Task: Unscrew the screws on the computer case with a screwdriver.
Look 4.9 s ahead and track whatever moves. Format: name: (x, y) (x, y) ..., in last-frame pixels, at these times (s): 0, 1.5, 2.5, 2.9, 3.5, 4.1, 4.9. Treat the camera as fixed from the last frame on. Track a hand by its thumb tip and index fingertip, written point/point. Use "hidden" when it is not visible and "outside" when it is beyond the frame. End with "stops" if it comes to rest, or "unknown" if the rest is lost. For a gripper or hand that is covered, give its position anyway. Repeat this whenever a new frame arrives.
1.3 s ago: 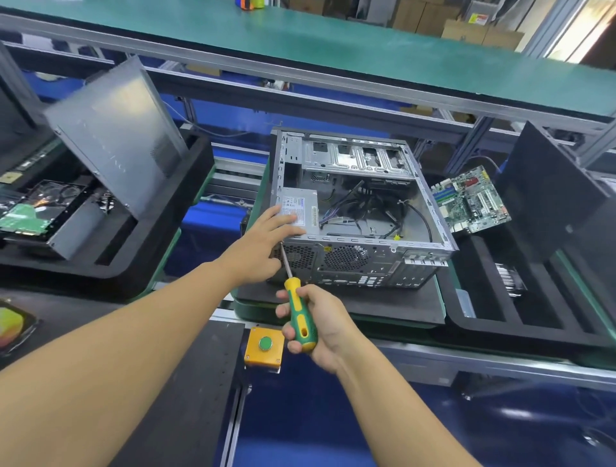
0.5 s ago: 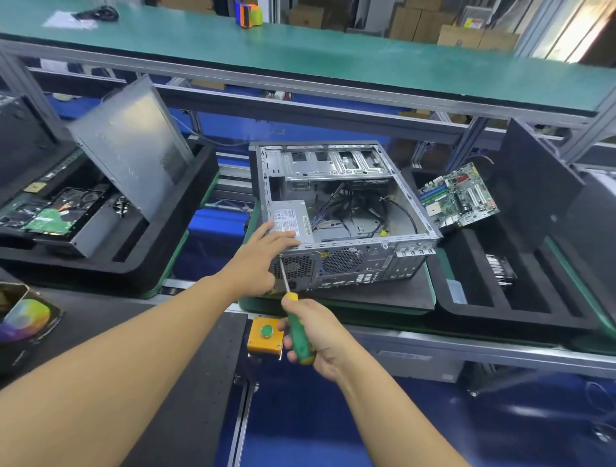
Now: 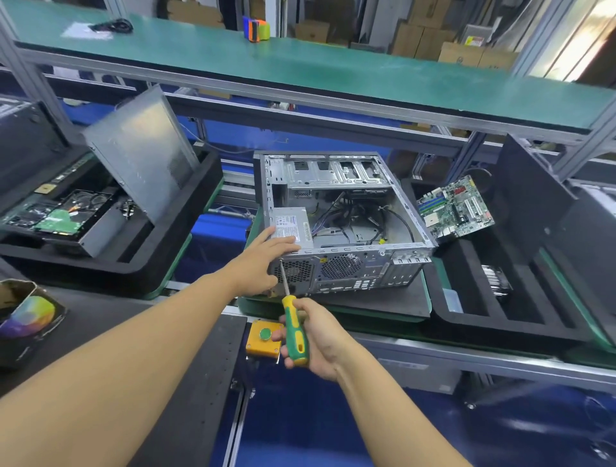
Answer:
green and yellow screwdriver: (293, 320) (297, 321) (294, 316) (296, 320) (439, 288) (464, 277) (441, 279)
left hand: (269, 278)/(297, 245) (295, 303)/(299, 303) (287, 260)/(289, 269) (280, 268)/(286, 271) (416, 297)/(417, 306) (453, 291)/(455, 292) (447, 287)/(449, 289)
right hand: (289, 303)/(279, 320) (302, 321)/(281, 337) (303, 319)/(278, 332) (295, 327)/(297, 327) (437, 289)/(434, 281) (462, 287)/(463, 284) (438, 281)/(440, 283)

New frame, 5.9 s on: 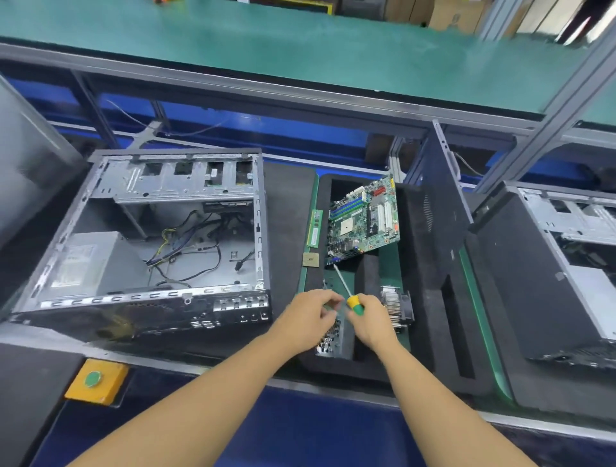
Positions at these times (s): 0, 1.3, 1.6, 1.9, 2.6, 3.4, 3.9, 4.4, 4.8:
green and yellow screwdriver: (355, 304) (105, 407) (112, 395) (117, 395) (125, 393) (112, 408) (120, 399) (118, 400) (112, 400)
clear plastic screw box: (334, 338) (290, 355) stops
left hand: (332, 310)/(345, 301) (91, 311)/(98, 266) (86, 310)/(96, 265) (85, 312)/(94, 266) stops
right hand: (347, 310)/(351, 310) (102, 413)/(106, 383) (112, 401)/(114, 371) (115, 401)/(121, 371) (127, 390)/(119, 405) (105, 386)/(103, 407) (100, 396)/(120, 402) (103, 405)/(116, 402) (109, 403)/(109, 408)

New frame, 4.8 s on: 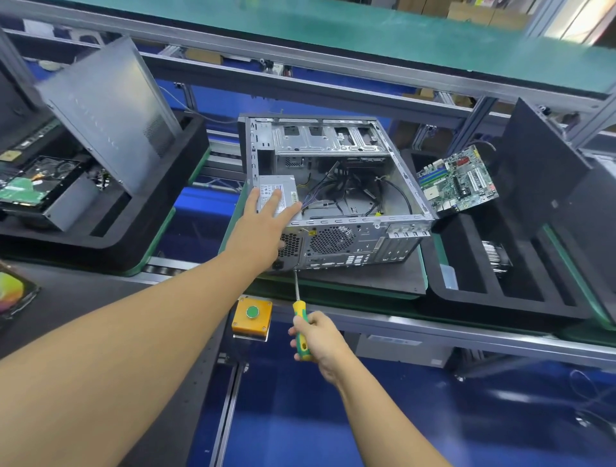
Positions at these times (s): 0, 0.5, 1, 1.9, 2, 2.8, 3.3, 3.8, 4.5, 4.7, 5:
green and yellow screwdriver: (300, 317) (310, 314) (307, 317) (306, 322) (307, 322) (311, 315) (306, 316) (308, 318) (306, 319) (339, 319) (456, 289)
left hand: (283, 238)/(297, 196) (284, 238)/(297, 197) (283, 236)/(297, 197) (285, 237)/(297, 196) (285, 237)/(298, 196) (285, 238)/(298, 196) (272, 231)/(277, 184) (294, 274)/(296, 281) (293, 275)/(294, 279) (288, 274)/(297, 283) (394, 281)/(396, 297)
right hand: (299, 318)/(298, 323) (301, 324)/(305, 322) (298, 322)/(301, 321) (307, 314)/(298, 323) (311, 320)/(295, 330) (302, 318)/(310, 319) (297, 320)/(307, 320) (301, 315)/(306, 312) (307, 321)/(306, 317) (336, 323)/(336, 321) (438, 288)/(444, 295)

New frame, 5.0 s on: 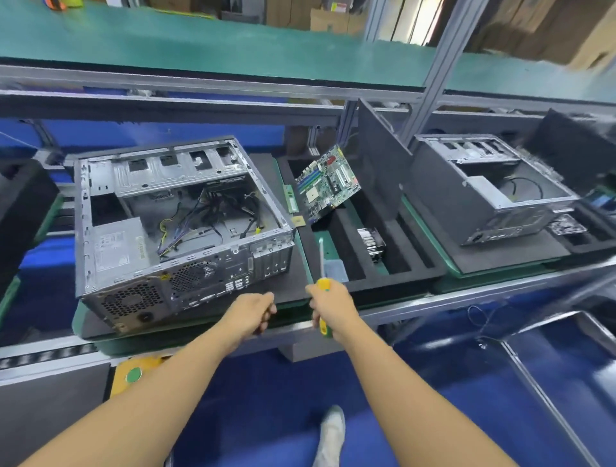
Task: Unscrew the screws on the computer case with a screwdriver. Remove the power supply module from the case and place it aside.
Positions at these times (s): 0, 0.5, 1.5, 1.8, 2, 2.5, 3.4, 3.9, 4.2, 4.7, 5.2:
green and yellow screwdriver: (323, 289) (333, 246) (339, 243) (340, 241) (341, 228) (293, 189) (213, 247) hidden hidden hidden (198, 241)
left hand: (270, 297)/(273, 314) (324, 258)/(330, 255) (322, 261)/(328, 261) (329, 249)/(337, 244) (332, 228)/(340, 223) (242, 206)/(252, 198) (144, 295)/(129, 224) (130, 297)/(132, 235) (129, 293)/(132, 233) (125, 290)/(127, 234) (98, 216)/(81, 213)
right hand: (310, 293)/(314, 298) (334, 257)/(331, 258) (343, 252)/(339, 249) (341, 250)/(335, 245) (337, 239)/(335, 236) (288, 184)/(282, 190) (218, 246)/(217, 246) (119, 236)/(128, 213) (119, 238)/(126, 211) (119, 236)/(133, 205) (118, 270)/(98, 218)

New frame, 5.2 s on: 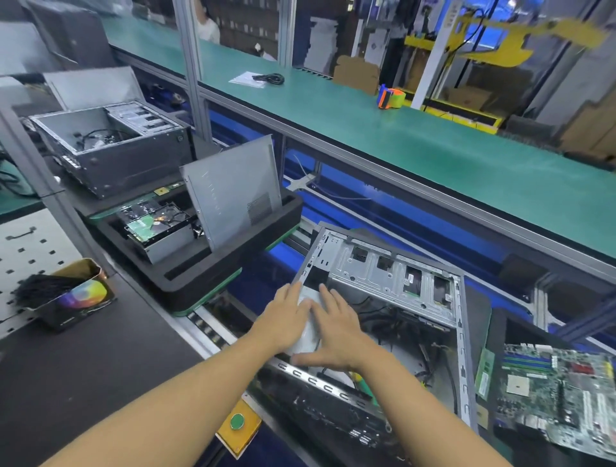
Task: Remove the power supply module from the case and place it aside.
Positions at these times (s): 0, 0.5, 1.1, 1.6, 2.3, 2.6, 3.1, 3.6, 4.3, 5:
gray power supply unit: (309, 325) (301, 324) (302, 322) (313, 313) (337, 311) (346, 313) (388, 300) (481, 348) (492, 405) outside
left hand: (307, 297)/(299, 281) (285, 287)/(293, 292) (289, 289)/(293, 293) (290, 288)/(289, 287) (315, 325)/(313, 299) (306, 320)/(299, 288) (295, 300)/(294, 285) (375, 346)/(373, 286) (490, 287)/(484, 268) outside
right hand: (288, 357)/(306, 293) (290, 354)/(302, 281) (290, 360)/(296, 280) (309, 347)/(311, 270) (317, 318)/(333, 291) (326, 319)/(380, 300) (406, 275)/(405, 261) (542, 338)/(506, 349) (525, 420)/(559, 331) outside

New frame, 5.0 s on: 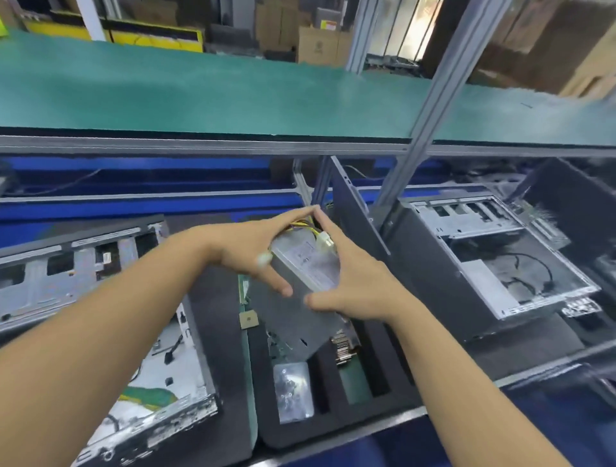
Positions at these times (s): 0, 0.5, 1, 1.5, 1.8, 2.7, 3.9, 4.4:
gray power supply unit: (296, 294) (326, 319) (348, 302) (338, 295) (340, 289) (366, 314) (363, 343) (368, 351)
CPU heatsink with fan: (345, 347) (346, 346) (348, 346) (331, 295) (328, 289) stops
left hand: (290, 294)/(318, 212) (317, 336)/(345, 282) (299, 324)/(328, 277) (299, 325)/(321, 278) (303, 319)/(327, 275) (341, 280)/(350, 281) (305, 312)/(309, 286) (281, 307)/(285, 306)
right hand: (306, 302)/(314, 202) (331, 353)/(337, 266) (345, 340)/(343, 351) (328, 316)/(329, 311) (329, 305)/(322, 311) (351, 333)/(382, 323) (341, 350)/(368, 313) (284, 327)/(281, 312)

